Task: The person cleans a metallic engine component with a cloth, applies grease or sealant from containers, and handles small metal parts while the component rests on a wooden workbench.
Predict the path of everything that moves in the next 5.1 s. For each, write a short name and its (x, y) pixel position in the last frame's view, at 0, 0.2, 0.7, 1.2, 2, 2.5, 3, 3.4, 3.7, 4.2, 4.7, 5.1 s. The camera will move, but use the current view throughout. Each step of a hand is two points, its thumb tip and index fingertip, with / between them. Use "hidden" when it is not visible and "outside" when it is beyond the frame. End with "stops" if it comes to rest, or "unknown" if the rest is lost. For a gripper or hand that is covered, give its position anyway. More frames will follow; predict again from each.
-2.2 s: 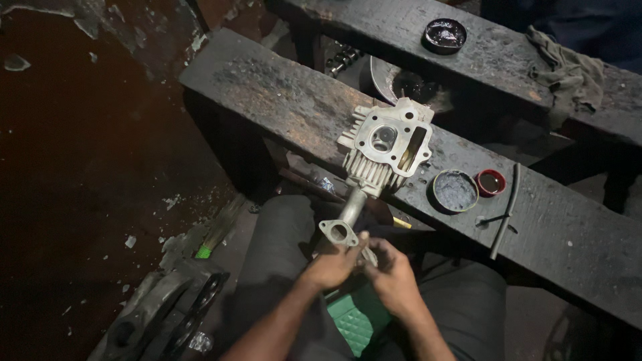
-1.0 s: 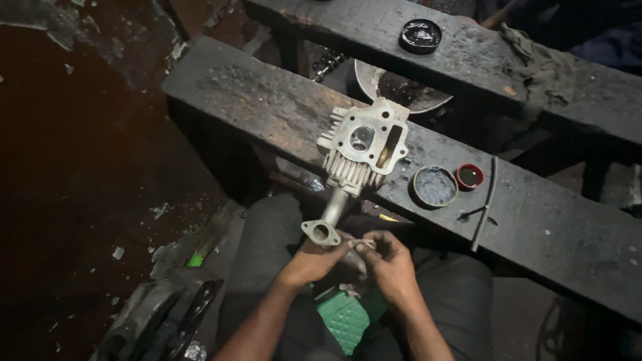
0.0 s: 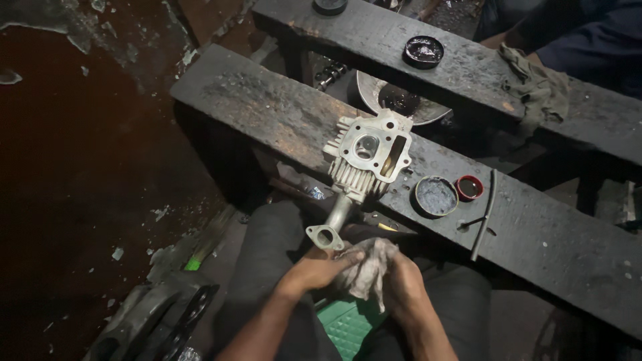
silver cylinder head with intake pipe: (368, 156) (368, 156) (368, 156) (368, 167) (373, 169) (373, 149) stops
stained pale pink cloth: (365, 269) (358, 269) (345, 263) (383, 221) (344, 234) (377, 259) (381, 239) (382, 262) (330, 267) (321, 265) (385, 247) (366, 255)
small metal engine valve: (470, 223) (470, 223) (470, 223) (470, 223) (470, 223) (470, 223) (470, 223) (470, 223) (470, 223) (471, 218) (361, 252) (353, 247)
left hand: (360, 257)/(356, 256) (355, 248)/(346, 245) (326, 224)/(324, 215) (339, 217)/(353, 217) (346, 229)/(356, 224) (341, 193)/(357, 201) (371, 249)/(374, 244) (389, 265)/(370, 262) (432, 254)/(434, 234) (486, 231)/(471, 219) (353, 242)/(357, 235) (344, 230)/(348, 226)
right hand: (386, 249)/(369, 247) (391, 250)/(394, 246) (362, 264)/(358, 257) (392, 207)/(385, 193) (364, 196)/(352, 187) (401, 236)/(386, 235) (388, 230)/(378, 230) (411, 233)/(406, 230) (408, 243)/(401, 229) (409, 244)/(403, 223) (393, 240)/(389, 228) (364, 259)/(366, 237)

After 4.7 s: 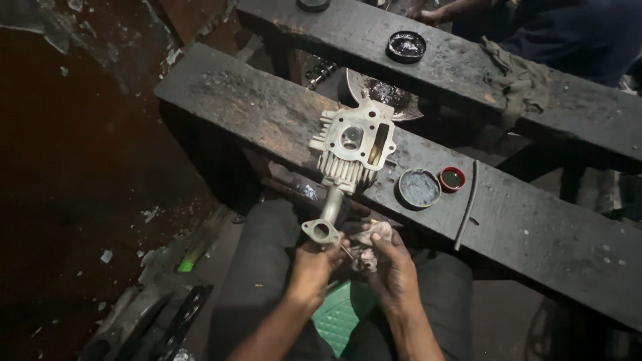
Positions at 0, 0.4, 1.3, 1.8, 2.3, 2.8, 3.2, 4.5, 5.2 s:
stained pale pink cloth: (369, 246) (351, 254) (357, 254) (461, 319) (517, 246) (549, 252) stops
small metal engine valve: (347, 252) (340, 248) (345, 251) (349, 253) hidden hidden hidden (366, 277) (351, 297)
left hand: (339, 243)/(342, 235) (330, 231)/(334, 227) (322, 225)/(328, 221) (341, 238)/(340, 242) (352, 246)/(349, 249) (357, 256)/(345, 257) (358, 252)/(345, 253) (352, 257)/(357, 234) (357, 282)/(350, 282)
right hand: (377, 238)/(373, 226) (349, 258)/(351, 237) (364, 246)/(365, 238) (544, 256)/(546, 250) (530, 145)/(545, 133) (398, 80)/(412, 60) (396, 72)/(411, 57) (422, 295)/(401, 275) (441, 230)/(451, 192)

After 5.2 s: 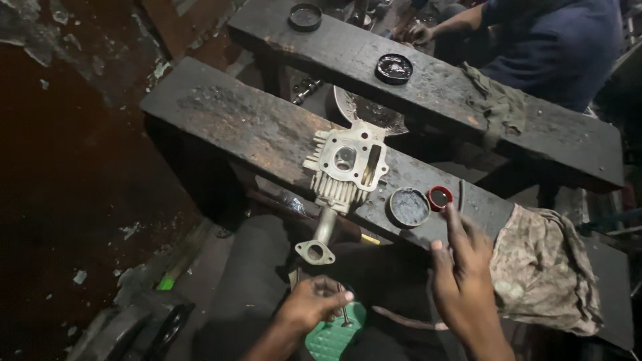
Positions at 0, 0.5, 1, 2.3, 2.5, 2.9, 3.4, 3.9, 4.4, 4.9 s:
small metal engine valve: (344, 311) (341, 303) (341, 307) (343, 309) (344, 309) (370, 325) (370, 321) (372, 334) (369, 332) (377, 345)
left hand: (350, 296)/(343, 296) (346, 290)/(339, 290) (346, 293)/(340, 292) (350, 296)/(341, 288) (351, 296)/(343, 293) (368, 309)/(365, 298) (353, 299)/(350, 281) (357, 311)/(354, 304) (352, 315)/(353, 293) (370, 317)/(361, 319)
right hand: (436, 246)/(445, 208) (387, 227)/(384, 172) (415, 250)/(418, 197) (408, 94)/(410, 82) (428, 95)/(423, 88) (446, 243)/(410, 230) (409, 335)/(396, 301) (397, 343)/(389, 315) (391, 351)/(388, 316) (401, 349)/(391, 325)

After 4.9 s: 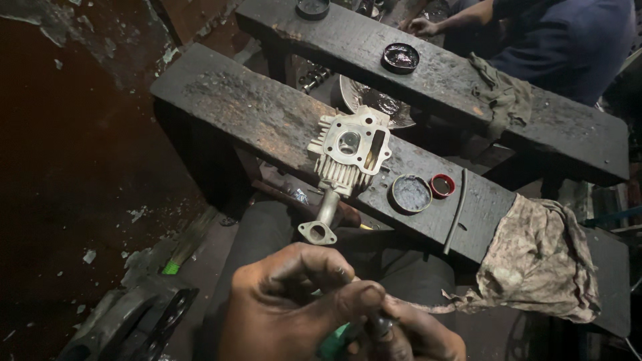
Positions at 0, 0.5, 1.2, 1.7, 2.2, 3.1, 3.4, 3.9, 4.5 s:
small metal engine valve: (373, 313) (374, 304) (375, 306) (370, 298) (376, 309) (376, 309) (374, 309) (377, 305) (364, 288)
left hand: (367, 286)/(358, 289) (356, 288)/(365, 279) (372, 278)/(358, 287) (353, 284)/(365, 270) (373, 282)/(356, 285) (369, 281)/(361, 279) (369, 278)/(359, 283) (363, 280)/(364, 272) (370, 265)/(343, 266)
right hand: (397, 328)/(389, 305) (391, 321)/(384, 297) (394, 322)/(390, 302) (386, 318)/(384, 295) (389, 322)/(391, 303) (391, 319)/(395, 303) (389, 326)/(394, 302) (397, 310)/(387, 299) (521, 246)/(561, 236)

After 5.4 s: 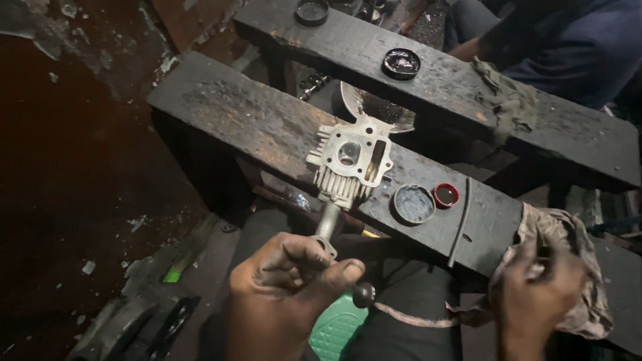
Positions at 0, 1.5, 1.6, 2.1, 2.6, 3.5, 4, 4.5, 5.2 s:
silver cylinder head with intake pipe: (350, 162) (352, 166) (356, 170) (381, 209) (381, 206) (353, 187) (347, 163) (359, 156) (372, 162)
small metal engine valve: (354, 287) (367, 150) (363, 145) (359, 186) (339, 178) (338, 158) stops
thin grey rubber hose: (462, 222) (462, 222) (462, 222) (462, 222) (462, 222) (462, 222) (463, 210) (391, 259) (328, 273)
left hand: (349, 263)/(331, 263) (315, 228)/(313, 231) (318, 232)/(332, 239) (326, 265)/(334, 267) (323, 260)/(330, 266) (315, 230)/(333, 240) (322, 219)/(317, 233) (361, 194)/(336, 147) (363, 210)/(359, 157)
right hand: (520, 246)/(540, 242) (383, 171)/(436, 133) (381, 173)/(424, 138) (413, 195)/(381, 196) (357, 207)/(371, 189) (389, 193)/(390, 156) (466, 212)/(482, 216) (410, 214)/(408, 208) (340, 216)/(338, 202)

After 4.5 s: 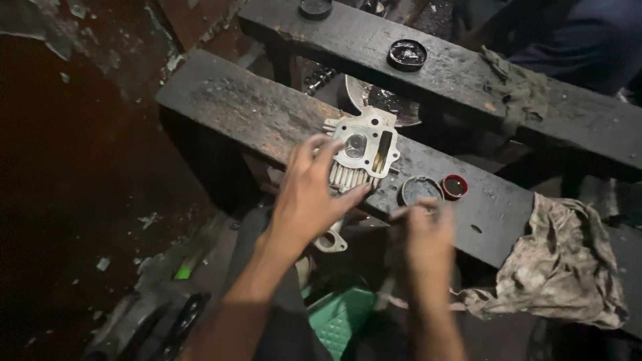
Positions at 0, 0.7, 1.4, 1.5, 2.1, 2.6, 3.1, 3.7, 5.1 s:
silver cylinder head with intake pipe: (361, 153) (374, 160) (374, 158) (373, 157) (371, 157) (374, 160) (372, 160) (368, 160) (365, 161)
thin grey rubber hose: (393, 256) (331, 270) (336, 241) (337, 237) (333, 263) (333, 269) (333, 270) (334, 272) hidden
left hand: (363, 190)/(338, 144) (365, 207)/(362, 155) (371, 205)/(366, 164) (371, 204)/(367, 163) (367, 204)/(362, 161) (370, 203)/(366, 160) (369, 205)/(362, 163) (364, 203)/(347, 127) (364, 204)/(342, 130)
right hand: (413, 211)/(412, 206) (344, 214)/(342, 200) (354, 201)/(341, 191) (352, 202)/(340, 193) (352, 208)/(342, 202) (356, 204)/(339, 197) (352, 210)/(338, 199) (340, 230)/(337, 222) (325, 241)/(343, 225)

